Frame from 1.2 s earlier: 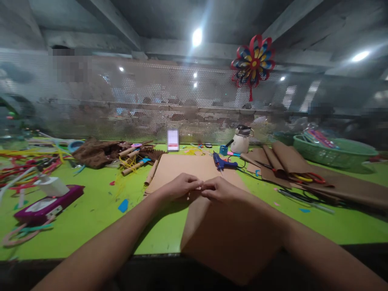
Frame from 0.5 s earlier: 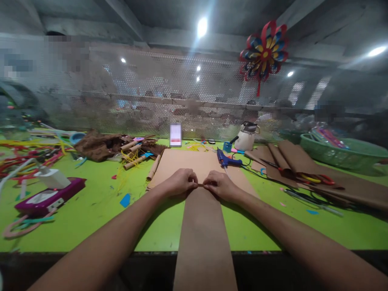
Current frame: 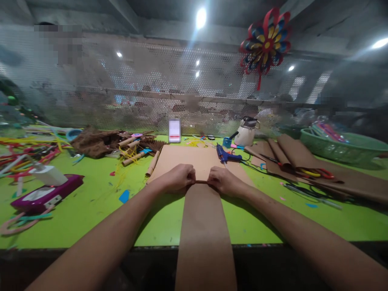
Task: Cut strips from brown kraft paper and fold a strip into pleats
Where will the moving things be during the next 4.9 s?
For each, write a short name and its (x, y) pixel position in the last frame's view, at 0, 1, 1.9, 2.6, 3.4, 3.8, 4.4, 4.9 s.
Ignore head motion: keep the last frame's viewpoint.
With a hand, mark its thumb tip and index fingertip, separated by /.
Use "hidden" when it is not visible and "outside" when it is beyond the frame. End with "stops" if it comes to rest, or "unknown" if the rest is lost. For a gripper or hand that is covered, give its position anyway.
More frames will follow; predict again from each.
brown kraft paper strip: (205, 238) (208, 231) (215, 223) (220, 223) (215, 225) (217, 225) (218, 227) (239, 223)
left hand: (193, 181)/(194, 185) (201, 175)/(195, 183) (205, 177)/(200, 185) (204, 175)/(203, 181) (208, 176)/(204, 183) (204, 176)/(197, 184) (204, 181)/(199, 187) (205, 181)/(208, 181)
right hand: (211, 182)/(210, 186) (211, 178)/(213, 184) (211, 174)/(215, 178) (212, 174)/(214, 176) (209, 177)/(210, 183) (213, 173)/(218, 182) (211, 177)/(212, 184) (223, 173)/(211, 165)

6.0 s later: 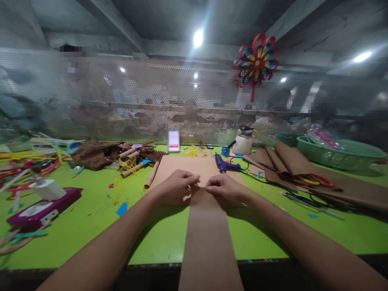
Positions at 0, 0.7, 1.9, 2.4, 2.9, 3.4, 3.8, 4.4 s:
brown kraft paper strip: (209, 241) (203, 248) (210, 256) (209, 258) (209, 253) (207, 253) (201, 242) (202, 233)
left hand: (199, 178)/(199, 188) (197, 190)/(200, 191) (191, 193)/(195, 195) (191, 194)/(194, 196) (193, 190)/(191, 195) (194, 194)/(193, 197) (198, 182)/(190, 193) (201, 182)/(195, 193)
right hand: (207, 191)/(209, 194) (204, 191)/(202, 193) (214, 193)/(213, 196) (213, 192)/(211, 194) (211, 191)/(211, 195) (211, 195)/(212, 199) (210, 189)/(210, 195) (207, 182)/(210, 191)

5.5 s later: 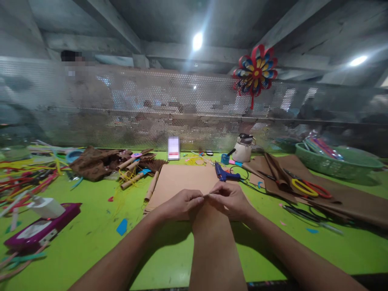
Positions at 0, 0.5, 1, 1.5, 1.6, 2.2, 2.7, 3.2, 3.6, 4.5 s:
brown kraft paper strip: (215, 247) (213, 245) (225, 246) (226, 248) (226, 249) (226, 255) (230, 262) (237, 261) (244, 262) (234, 244)
right hand: (210, 197)/(212, 197) (212, 192)/(212, 197) (213, 188)/(209, 189) (213, 191)/(211, 195) (213, 191)/(211, 196) (208, 196)/(209, 202) (210, 194)/(215, 201) (213, 192)/(220, 198) (215, 192)/(221, 197) (223, 179)/(218, 185)

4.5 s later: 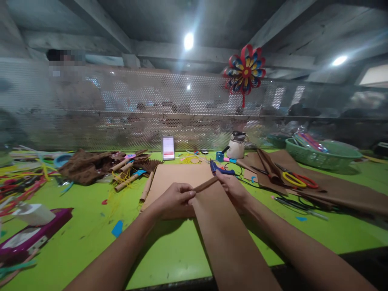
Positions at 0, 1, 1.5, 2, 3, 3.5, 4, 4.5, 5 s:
brown kraft paper strip: (229, 237) (198, 247) (204, 262) (203, 260) (196, 257) (196, 258) (197, 250) (208, 248) (213, 246)
right hand: (216, 175)/(212, 182) (203, 198)/(205, 202) (201, 201)/(203, 204) (209, 204)/(207, 207) (209, 205)/(210, 205) (212, 206)/(211, 208) (209, 200)/(207, 203) (207, 195)/(201, 193) (203, 194)/(208, 197)

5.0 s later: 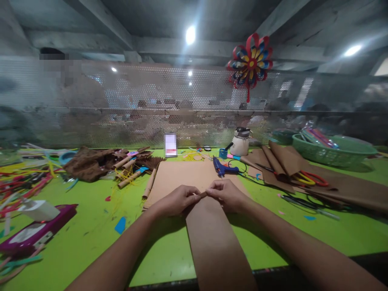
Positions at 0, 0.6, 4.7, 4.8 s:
brown kraft paper strip: (216, 244) (225, 245) (221, 216) (216, 226)
left hand: (202, 198)/(200, 204) (205, 197)/(202, 204) (199, 196)/(191, 204) (200, 197)/(191, 206)
right hand: (205, 191)/(211, 195) (208, 192)/(212, 197) (209, 202)/(209, 202) (210, 200)/(208, 202)

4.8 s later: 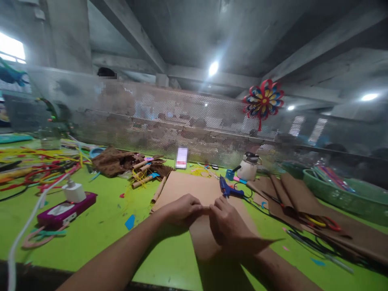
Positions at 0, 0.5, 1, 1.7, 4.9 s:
brown kraft paper strip: (218, 242) (213, 268) (214, 275) (205, 271) hidden
left hand: (207, 210)/(196, 217) (208, 209)/(203, 214) (207, 210)/(200, 218) (207, 209)/(207, 211) unknown

